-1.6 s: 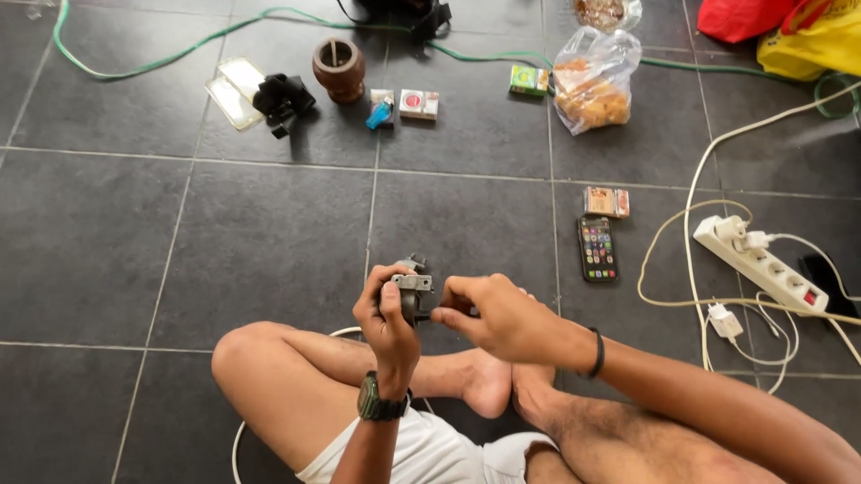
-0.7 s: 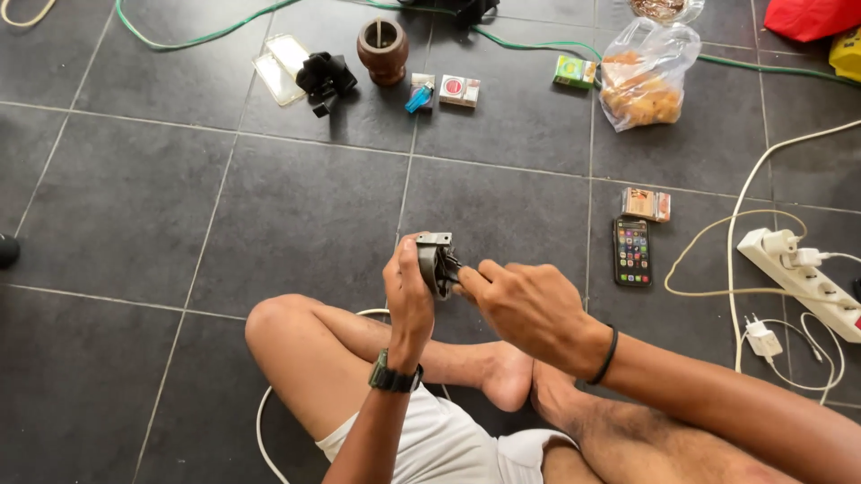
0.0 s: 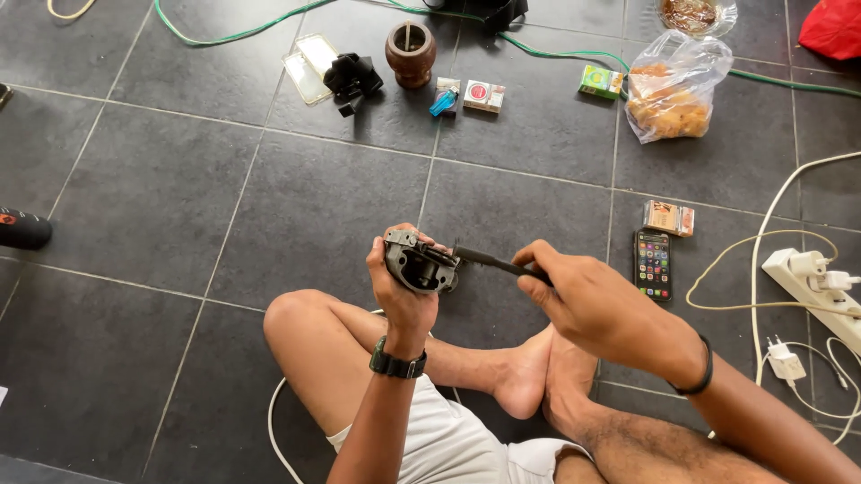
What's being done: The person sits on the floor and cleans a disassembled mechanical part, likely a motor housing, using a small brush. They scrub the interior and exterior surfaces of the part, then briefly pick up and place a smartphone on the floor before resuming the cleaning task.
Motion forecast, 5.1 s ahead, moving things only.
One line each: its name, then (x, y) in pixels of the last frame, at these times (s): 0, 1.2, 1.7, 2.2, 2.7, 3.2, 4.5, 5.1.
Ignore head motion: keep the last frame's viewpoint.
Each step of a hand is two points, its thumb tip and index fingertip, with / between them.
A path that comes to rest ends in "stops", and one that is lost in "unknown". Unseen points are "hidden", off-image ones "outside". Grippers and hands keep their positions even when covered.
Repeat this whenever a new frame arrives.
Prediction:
left hand: (376, 238)/(414, 235) (371, 243)/(406, 237) (365, 261)/(403, 250) (416, 271)/(447, 257) (447, 275)/(473, 259) (410, 271)/(434, 255) (403, 265)/(424, 253) (424, 279)/(445, 265)
right hand: (522, 277)/(522, 271) (510, 287)/(499, 270) (511, 314)/(490, 289) (488, 306)/(475, 295) (494, 304)/(514, 304) (492, 301)/(507, 308) (461, 294)/(467, 291) (467, 302)/(494, 306)

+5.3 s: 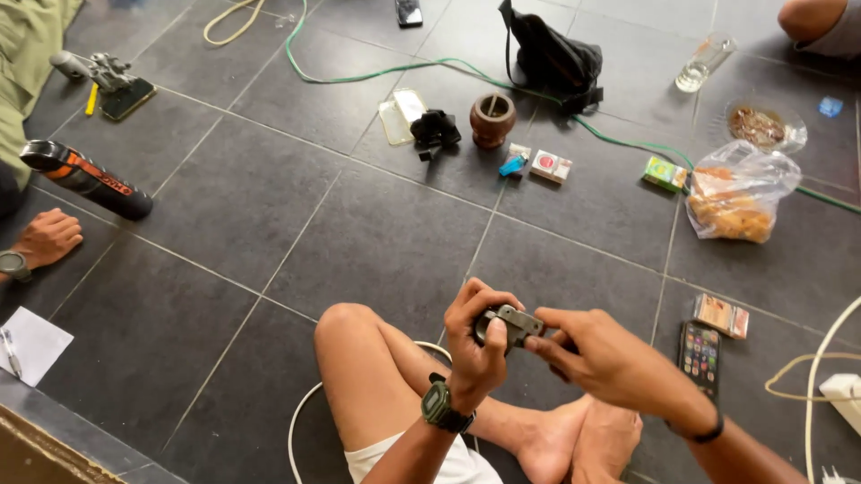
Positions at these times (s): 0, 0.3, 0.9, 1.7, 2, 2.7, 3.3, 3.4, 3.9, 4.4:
left hand: (495, 319)/(514, 313) (500, 321)/(519, 314) (505, 324)/(523, 316) (480, 307)/(500, 303) (483, 312)/(503, 302) (455, 277)/(477, 277) (454, 275)/(483, 277) (455, 274)/(488, 278) (470, 276)/(503, 283) (480, 276)/(514, 285)
right hand: (527, 353)/(555, 365) (532, 350)/(561, 363) (530, 348)/(569, 357) (531, 345)/(550, 354) (538, 335)/(544, 350) (594, 335)/(571, 308) (577, 373)/(558, 344) (593, 365)/(571, 348) (531, 372)/(523, 360) (566, 375)/(547, 360)

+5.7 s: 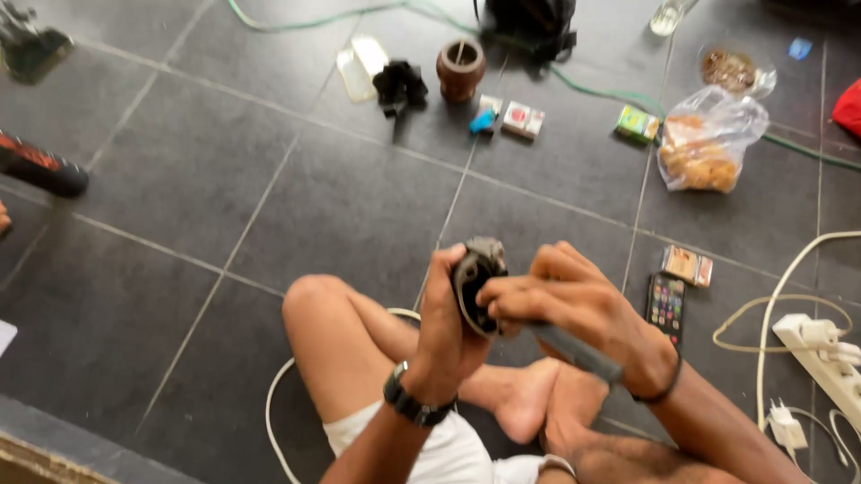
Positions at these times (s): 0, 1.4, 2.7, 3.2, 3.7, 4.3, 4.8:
left hand: (461, 245)/(498, 260) (449, 247)/(486, 257) (436, 254)/(472, 257) (454, 271)/(483, 279) (475, 289)/(482, 292) (479, 275)/(499, 287) (481, 273)/(502, 282)
right hand: (531, 322)/(496, 315) (511, 347)/(502, 347) (550, 342)/(538, 333) (532, 357)/(519, 352) (533, 349)/(522, 348) (531, 344)/(527, 343) (540, 334)/(536, 343)

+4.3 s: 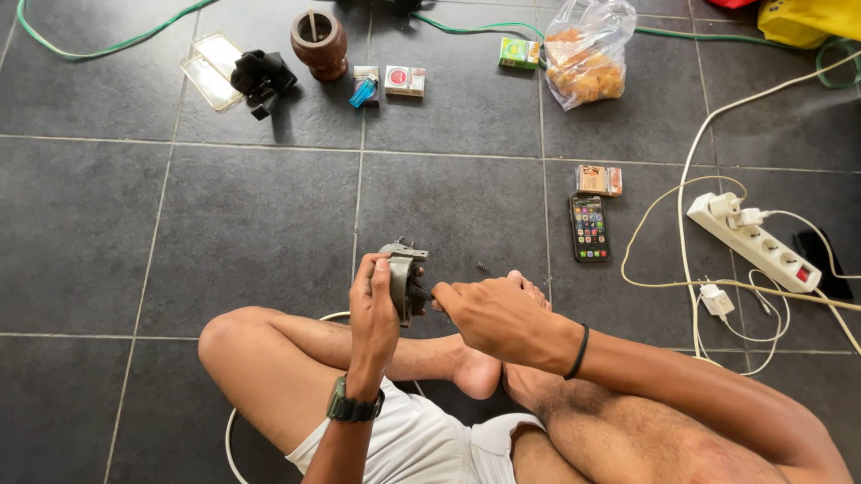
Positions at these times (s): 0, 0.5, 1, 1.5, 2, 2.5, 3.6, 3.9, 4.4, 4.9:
left hand: (379, 258)/(406, 263) (378, 256)/(405, 257) (366, 253)/(398, 254) (361, 255)/(394, 261) (365, 255)/(405, 264) (362, 253)/(396, 251) (358, 248)/(398, 258) (361, 254)/(403, 261) (387, 255)/(400, 231) (405, 248)/(416, 236)
right hand: (457, 308)/(453, 307) (461, 295)/(461, 304) (458, 285)/(458, 298) (454, 276)/(461, 285) (448, 283)/(454, 297) (445, 290)/(461, 305) (439, 283)/(452, 298) (439, 266)/(458, 287) (444, 269)/(462, 288) (428, 267)/(476, 253)

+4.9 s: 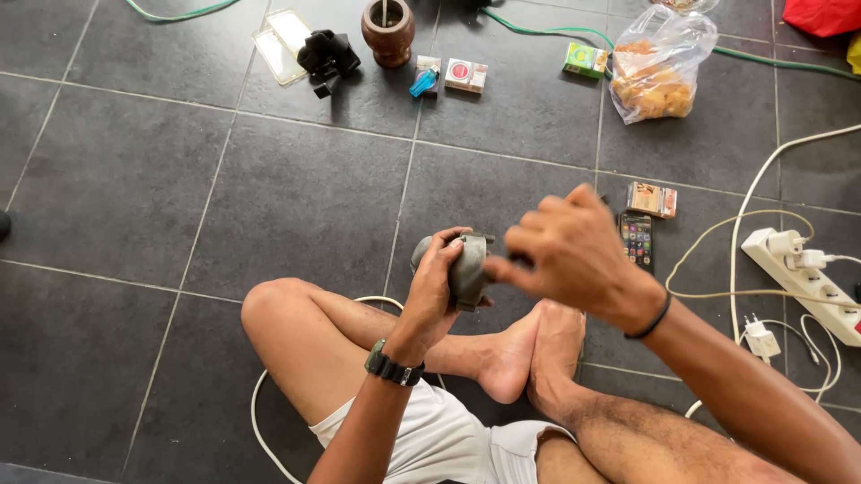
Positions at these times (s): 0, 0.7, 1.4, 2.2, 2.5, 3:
left hand: (456, 242)/(466, 232) (444, 254)/(455, 242) (425, 266)/(439, 257) (413, 267)/(429, 256) stops
right hand: (480, 264)/(530, 257) (473, 305)/(507, 293) (636, 242)/(635, 204) (673, 271)/(667, 236) (665, 283)/(659, 247) (662, 285)/(660, 251)

